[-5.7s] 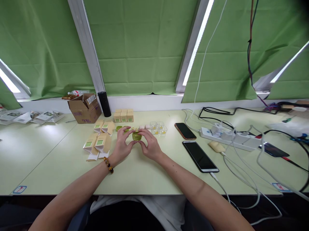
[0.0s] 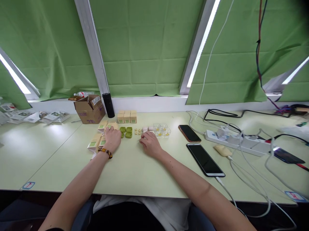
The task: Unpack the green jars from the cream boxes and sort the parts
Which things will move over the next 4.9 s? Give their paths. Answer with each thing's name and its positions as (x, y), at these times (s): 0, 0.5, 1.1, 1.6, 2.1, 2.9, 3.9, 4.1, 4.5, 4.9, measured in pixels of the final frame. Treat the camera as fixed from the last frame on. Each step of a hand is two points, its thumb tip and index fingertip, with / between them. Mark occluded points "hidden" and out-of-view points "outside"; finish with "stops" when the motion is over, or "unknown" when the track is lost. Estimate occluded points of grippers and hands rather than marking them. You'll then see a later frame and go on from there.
cream box with green label: (121, 112) (121, 112) (121, 112) (121, 112) (121, 112) (122, 112) (139, 116) (137, 127) (140, 138) (140, 139)
left hand: (116, 136)/(118, 138) (118, 136)/(118, 139) (126, 134)/(123, 123) (131, 134)/(128, 128) (136, 136)/(133, 134) (129, 118)/(130, 114) (137, 114)/(132, 110) (135, 120)/(130, 120) (133, 129)/(132, 131) (135, 137)/(141, 133)
right hand: (142, 141)/(140, 144) (143, 141)/(141, 144) (143, 141)/(141, 143) (143, 140)/(141, 144) (143, 141)/(141, 143) (142, 141)/(141, 142) (146, 135)/(145, 133) (147, 137)/(150, 125) (141, 144)/(142, 127) (142, 145)/(142, 130)

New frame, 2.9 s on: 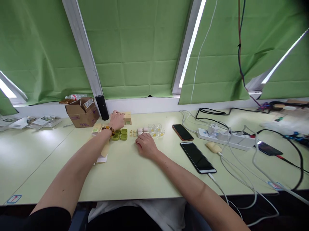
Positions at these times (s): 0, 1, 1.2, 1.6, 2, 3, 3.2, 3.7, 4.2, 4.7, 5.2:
cream box with green label: (116, 114) (134, 118) (132, 129) (135, 140) (134, 141) (132, 139) (134, 139) (134, 139) (133, 140) (135, 140) (136, 141)
left hand: (123, 121)/(125, 116) (131, 116)/(126, 112) (129, 123)/(124, 122) (128, 132)/(127, 133) (130, 139)/(136, 135) (133, 144)/(129, 134) (136, 147)/(129, 135) (134, 147)/(130, 134) (135, 146)/(131, 135) (133, 145)/(134, 136) (133, 146)/(138, 139)
right hand: (137, 142)/(137, 144) (141, 136)/(140, 134) (142, 139)/(144, 127) (136, 146)/(136, 129) (137, 147)/(136, 131) (136, 143)/(136, 131) (138, 141)/(138, 131) (135, 143)/(137, 134) (136, 143)/(135, 135) (137, 143)/(135, 133) (138, 145)/(135, 131)

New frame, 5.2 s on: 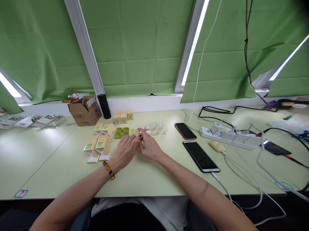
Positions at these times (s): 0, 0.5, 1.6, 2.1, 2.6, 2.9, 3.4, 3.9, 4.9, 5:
cream box with green label: (138, 139) (138, 139) (138, 139) (138, 140) (136, 139) (136, 139) (136, 138) (125, 133) (129, 131) (129, 132)
green jar with clear cover: hidden hidden hidden hidden hidden (138, 141) (139, 139) (145, 136) (142, 143) (141, 143)
left hand: (135, 144)/(140, 138) (135, 145)/(138, 138) (135, 144)/(135, 137) (135, 144)/(135, 130) (134, 144)/(133, 130) (136, 146)/(137, 132) (135, 146)/(138, 132) (127, 137)/(125, 124) (125, 132)/(126, 126) (125, 132)/(127, 126)
right hand: (140, 143)/(137, 129) (141, 142)/(139, 129) (148, 129)/(148, 125) (147, 137)/(139, 137) (145, 142)/(142, 144) (142, 137)/(140, 139) (141, 137)/(141, 138) (146, 130)/(148, 132) (140, 137)/(138, 132) (139, 137)/(137, 133)

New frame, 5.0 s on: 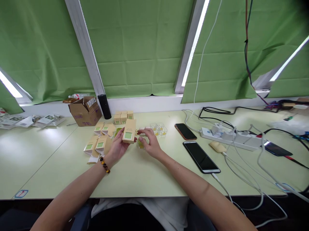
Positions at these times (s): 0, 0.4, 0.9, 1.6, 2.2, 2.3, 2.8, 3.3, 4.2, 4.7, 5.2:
cream box with green label: (129, 132) (133, 135) (138, 132) (136, 133) (135, 133) (135, 133) (135, 134) (137, 131) (137, 133) (138, 134) (140, 133)
left hand: (125, 132)/(128, 127) (127, 134)/(131, 129) (134, 140)/(132, 128) (135, 140)/(132, 130) (134, 140)/(131, 130) (134, 141)/(131, 130) (134, 144)/(131, 131) (134, 143)/(132, 129) (139, 144)/(131, 131) (134, 141)/(132, 131) (134, 139)/(133, 136)
right hand: (139, 137)/(137, 133) (138, 136)/(136, 137) (142, 132)/(140, 131) (140, 133)/(138, 131) (137, 136)/(139, 130) (137, 136)/(138, 131) (136, 136)/(138, 132) (140, 133)/(139, 131) (141, 131)/(137, 135) stops

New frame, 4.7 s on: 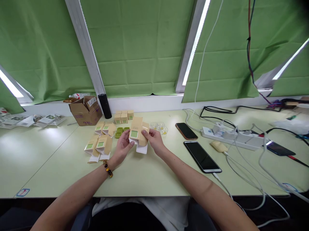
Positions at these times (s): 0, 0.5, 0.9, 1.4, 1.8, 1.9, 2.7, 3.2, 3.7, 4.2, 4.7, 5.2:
cream box with green label: (138, 133) (140, 133) (138, 131) (136, 135) (133, 120) (133, 120) (146, 109) (152, 116) (154, 115) stops
green jar with clear cover: (142, 143) (142, 143) (142, 143) (142, 143) (142, 143) (142, 143) (142, 143) (142, 143) (142, 143) (142, 143) (142, 142) (137, 135)
left hand: (134, 140)/(132, 130) (134, 138)/(134, 136) (133, 138)/(130, 137) (125, 140)/(126, 140) (129, 128)/(126, 129) (130, 126)/(125, 127) (132, 130)/(130, 127) (135, 139)/(137, 136) (136, 140)/(138, 137) (136, 140)/(138, 136) (142, 146)/(141, 134) (139, 139)/(135, 132)
right hand: (142, 130)/(140, 131) (143, 131)/(142, 132) (142, 133)/(141, 132) (137, 142)/(141, 130) (143, 135)/(144, 128) (143, 135)/(144, 129) (154, 117)/(152, 117) (160, 119)/(158, 119) (159, 119)/(160, 122) (158, 119)/(159, 123) (158, 118)/(155, 115) (147, 137)/(145, 130)

